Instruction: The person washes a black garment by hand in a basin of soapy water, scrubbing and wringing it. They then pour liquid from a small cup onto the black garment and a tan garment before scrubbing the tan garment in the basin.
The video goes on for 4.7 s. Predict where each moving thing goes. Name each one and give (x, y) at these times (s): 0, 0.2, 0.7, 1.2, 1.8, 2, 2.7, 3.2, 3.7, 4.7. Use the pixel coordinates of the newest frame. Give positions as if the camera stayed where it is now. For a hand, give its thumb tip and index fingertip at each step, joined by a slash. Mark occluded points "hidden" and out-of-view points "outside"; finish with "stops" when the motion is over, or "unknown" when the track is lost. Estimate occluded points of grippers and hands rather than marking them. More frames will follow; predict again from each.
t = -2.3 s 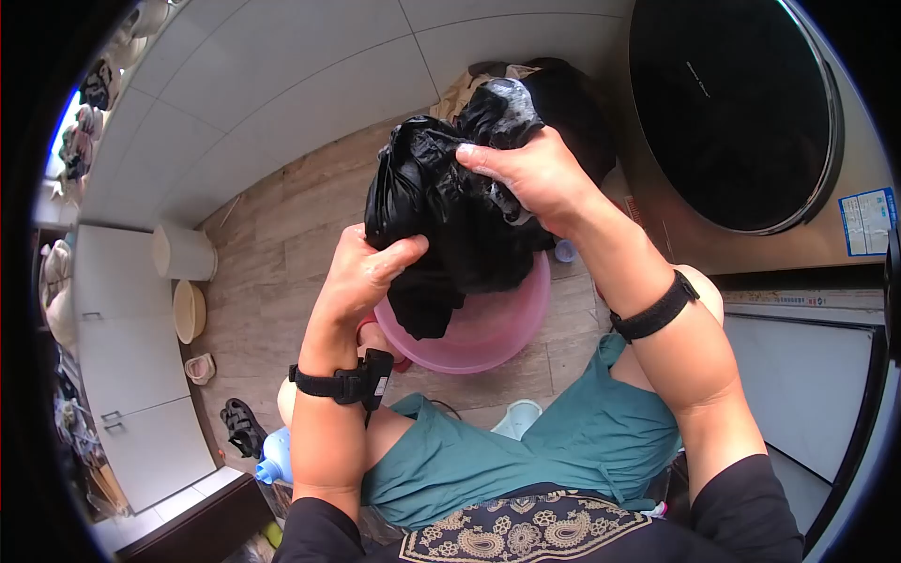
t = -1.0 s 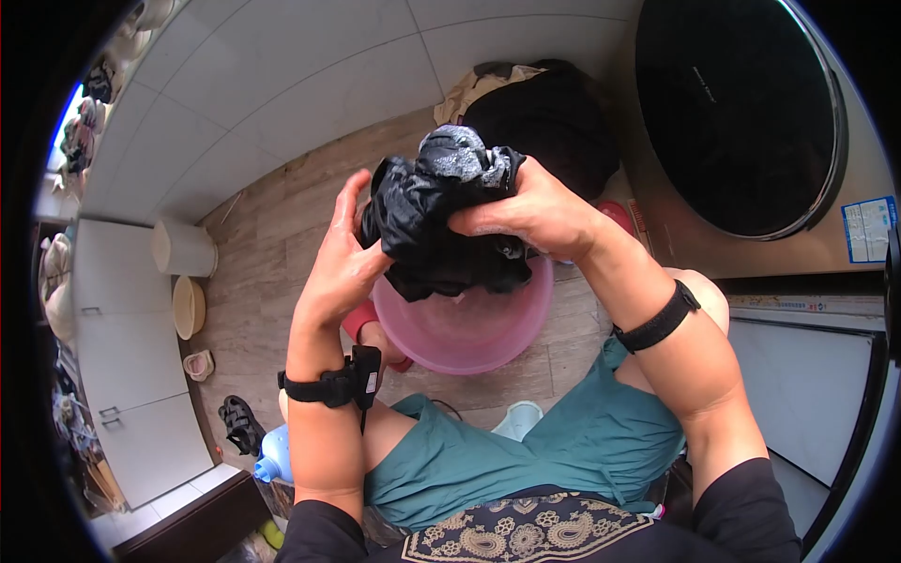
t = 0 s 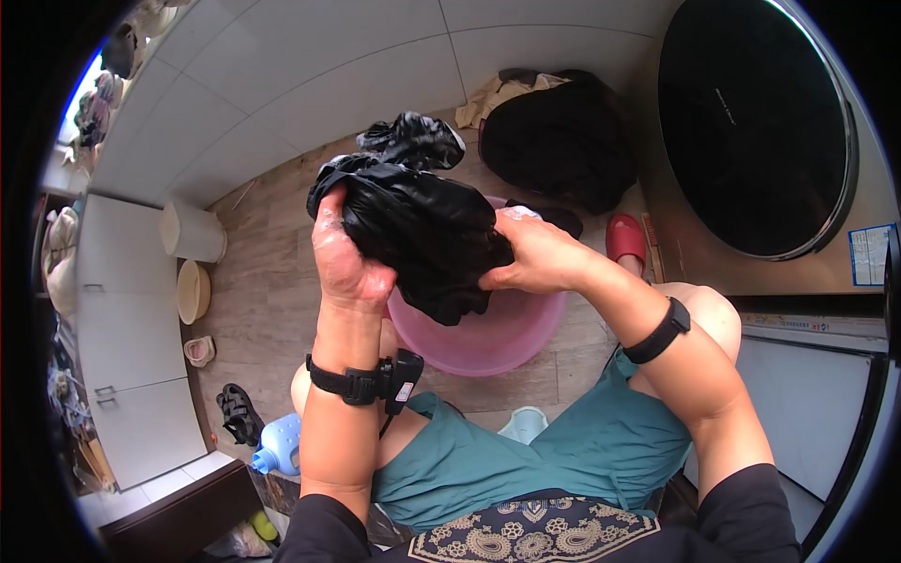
black garment: (420, 225) (414, 224) (468, 209) (439, 204) (475, 255) (450, 258) (461, 263) (502, 222) (458, 220) (456, 247)
left hand: (339, 175)/(379, 153) (318, 185)/(354, 158) (367, 193)/(395, 166) (410, 188)/(446, 175) (426, 236)/(459, 206) (324, 247)/(399, 204) (446, 199)/(465, 196) (521, 247)/(492, 170) (362, 196)/(381, 153) (385, 208)/(344, 172)
right hand: (485, 278)/(476, 231) (490, 224)/(488, 221) (536, 136)/(525, 128) (444, 228)/(460, 210) (495, 156)/(474, 186) (488, 155)/(461, 195) (449, 206)/(462, 185) (513, 117)/(478, 149) (528, 127)/(503, 144) (513, 157)/(507, 153)

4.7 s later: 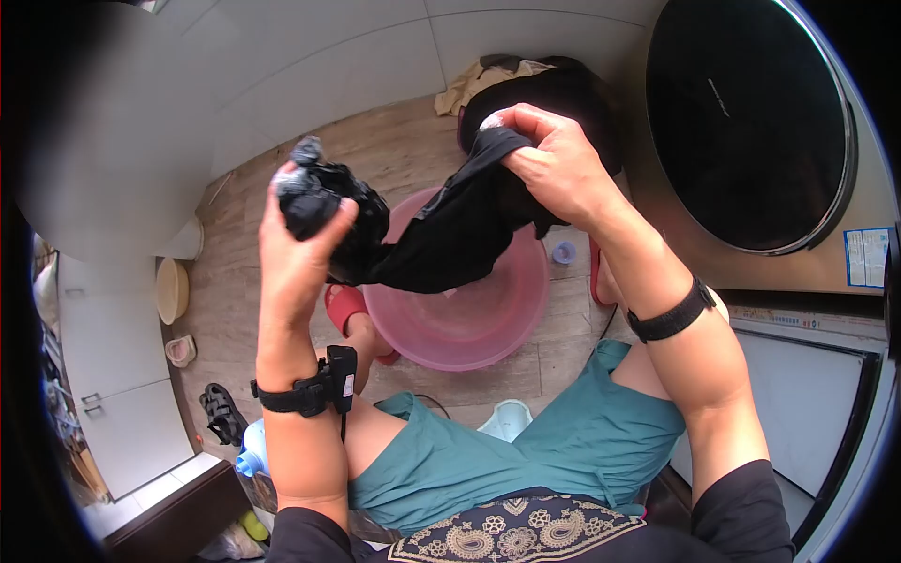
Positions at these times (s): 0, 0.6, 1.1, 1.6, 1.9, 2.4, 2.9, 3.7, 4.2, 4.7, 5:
black garment: (429, 242) (488, 293) (458, 265) (395, 213) (442, 195) (454, 267) (400, 229) (417, 225) (452, 198) (463, 224) (462, 234)
left hand: (353, 203)/(311, 164) (469, 300)/(458, 206) (423, 237)/(433, 209) (287, 179)/(327, 162) (340, 172)/(380, 167) (431, 205)/(467, 194) (412, 194)/(447, 195) (411, 206)/(427, 207) (374, 202)/(386, 191) (483, 277)/(418, 164) (458, 256)/(431, 187)
right hand: (492, 144)/(485, 140) (471, 242)/(446, 223) (446, 231)/(447, 192) (518, 147)/(509, 143) (562, 76)/(523, 73) (425, 198)/(436, 202) (388, 236)/(406, 243) (391, 255)/(415, 253) (553, 70)/(531, 81) (465, 133)/(441, 153) (463, 152)/(435, 166)

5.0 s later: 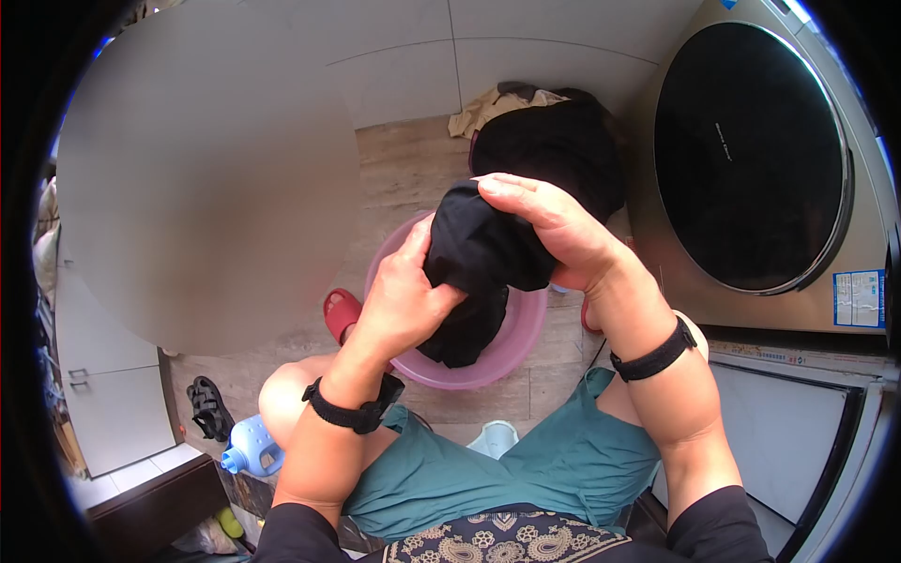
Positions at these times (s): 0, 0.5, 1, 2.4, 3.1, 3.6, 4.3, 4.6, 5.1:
black garment: (476, 260) (458, 262) (486, 250) (468, 245) (359, 247) (349, 217) (403, 245) (419, 253) (410, 249)
small translucent blue cup: (560, 287) (560, 287) (560, 287) (560, 287) (560, 287) (556, 253) (537, 150) (430, 172) (348, 262)
left hand: (469, 280)/(449, 212) (431, 256)/(420, 214) (476, 289)/(460, 219) (442, 246)/(460, 228) (311, 215)/(343, 197) (309, 223)/(329, 196) (403, 259)/(402, 205) (421, 275)/(429, 211) (417, 285)/(429, 223)
right hand: (487, 185)/(459, 195) (503, 224)/(489, 173) (525, 155)/(518, 133) (528, 140)/(520, 147) (554, 249)/(567, 226) (544, 296)/(562, 267) (541, 160)/(556, 123) (479, 191)/(479, 114) (460, 245)/(399, 195)

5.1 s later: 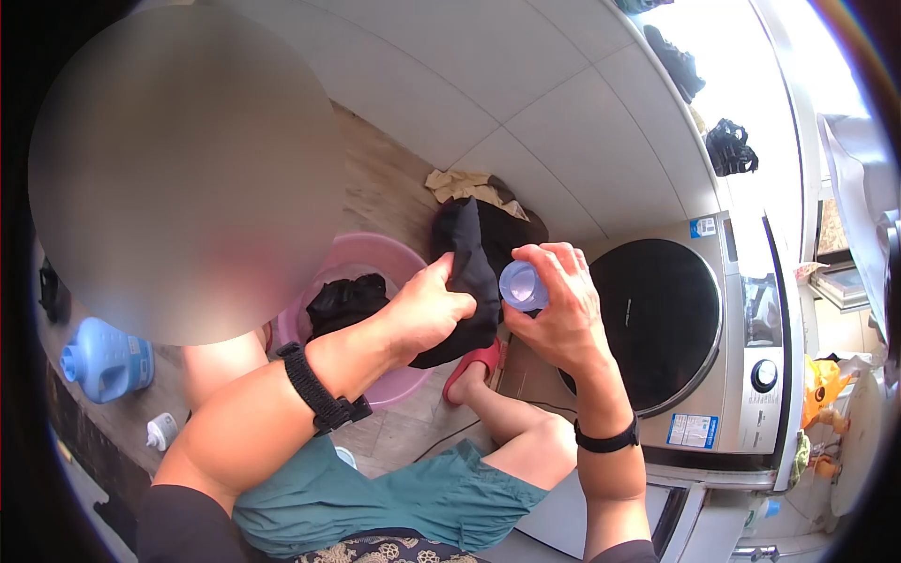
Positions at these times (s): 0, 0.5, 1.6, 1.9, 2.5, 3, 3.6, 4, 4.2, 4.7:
black garment: (469, 281) (469, 283) (457, 288) (451, 260) (451, 237) (467, 305) (465, 305) (464, 306) (464, 306) (470, 281)
small translucent blue cup: (522, 284) (515, 289) (517, 294) (477, 323) (450, 344) stops
left hand: (466, 310)/(488, 273) (470, 316)/(491, 278) (457, 273)/(477, 244) (446, 243)/(462, 217) (441, 241)/(449, 215) (491, 242)/(484, 242) (491, 285)/(484, 261) unknown
right hand: (518, 304)/(520, 254) (518, 308)/(516, 258) (513, 294)/(523, 277) (470, 323)/(485, 312) (442, 349)/(461, 334) (528, 247)/(512, 238) (508, 247)/(475, 240) unknown

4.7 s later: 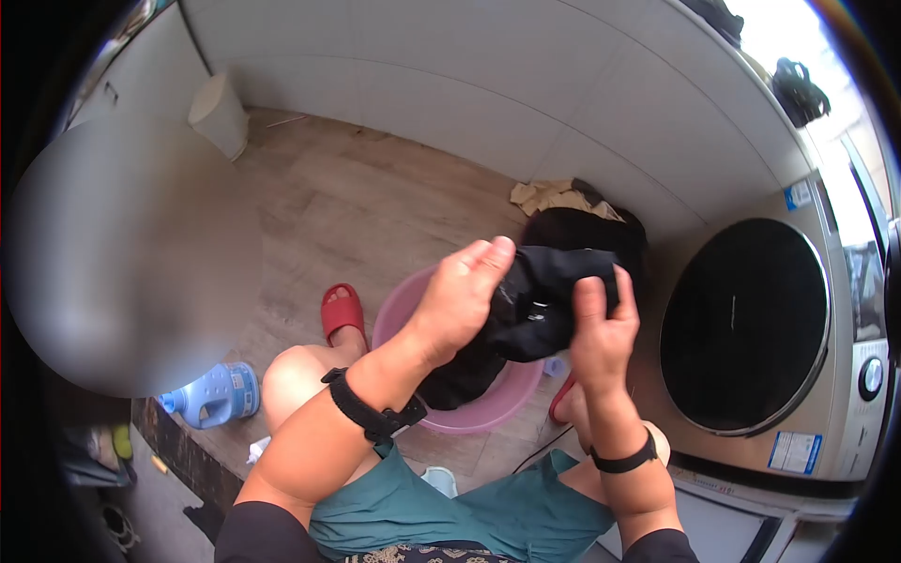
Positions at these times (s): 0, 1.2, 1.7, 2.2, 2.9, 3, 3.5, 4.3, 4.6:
black garment: (521, 312) (507, 391) (526, 376) (534, 379) (555, 319) (551, 316) (558, 327) (576, 323) (556, 320)
left hand: (504, 239)/(523, 263) (528, 277)/(543, 284) (542, 283)/(556, 281) (536, 295)/(550, 293) (524, 244)/(546, 263) (521, 232)/(550, 254) (541, 265)/(542, 257) (554, 304)/(543, 287) (536, 263)/(533, 252)
right hand: (574, 284)/(578, 268) (540, 300)/(542, 266) (553, 288)/(558, 256) (558, 282)/(552, 253) (621, 253)/(608, 242) (608, 261)/(604, 238) (613, 275)/(591, 281) (651, 260)/(625, 269) (611, 282)/(596, 274)

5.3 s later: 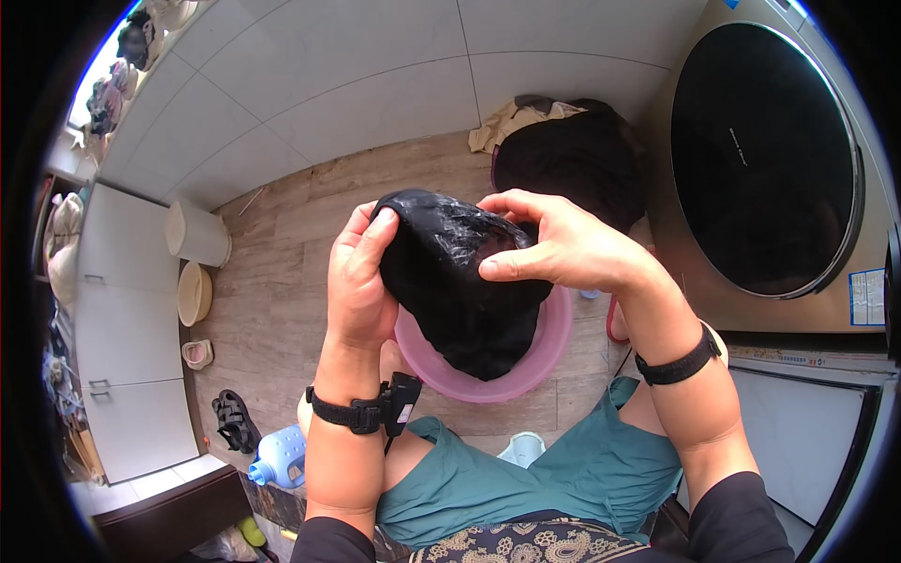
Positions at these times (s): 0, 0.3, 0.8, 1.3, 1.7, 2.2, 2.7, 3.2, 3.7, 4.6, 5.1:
black garment: (462, 281) (462, 283) (471, 284) (462, 285) (466, 286) (472, 276) (487, 255) (493, 367) (507, 342) (525, 304) (517, 296)
left hand: (391, 210)/(401, 202) (390, 210)/(401, 204) (389, 209)/(404, 202) (393, 208)/(400, 200) (393, 216)/(391, 200) (403, 217)/(411, 204) (437, 231)/(469, 246) (456, 249)/(485, 258) (462, 229)/(492, 250) (481, 254)/(456, 201) (466, 238)/(443, 197)
right hand: (485, 273)/(479, 222) (486, 276)/(481, 237) (483, 240)/(481, 246) (477, 262)/(478, 235) (477, 248)/(475, 246) (494, 208)/(495, 180) (449, 273)/(439, 251) (469, 259)/(456, 238) (480, 236)/(468, 209) (499, 183)/(487, 182) (560, 167)/(551, 140)

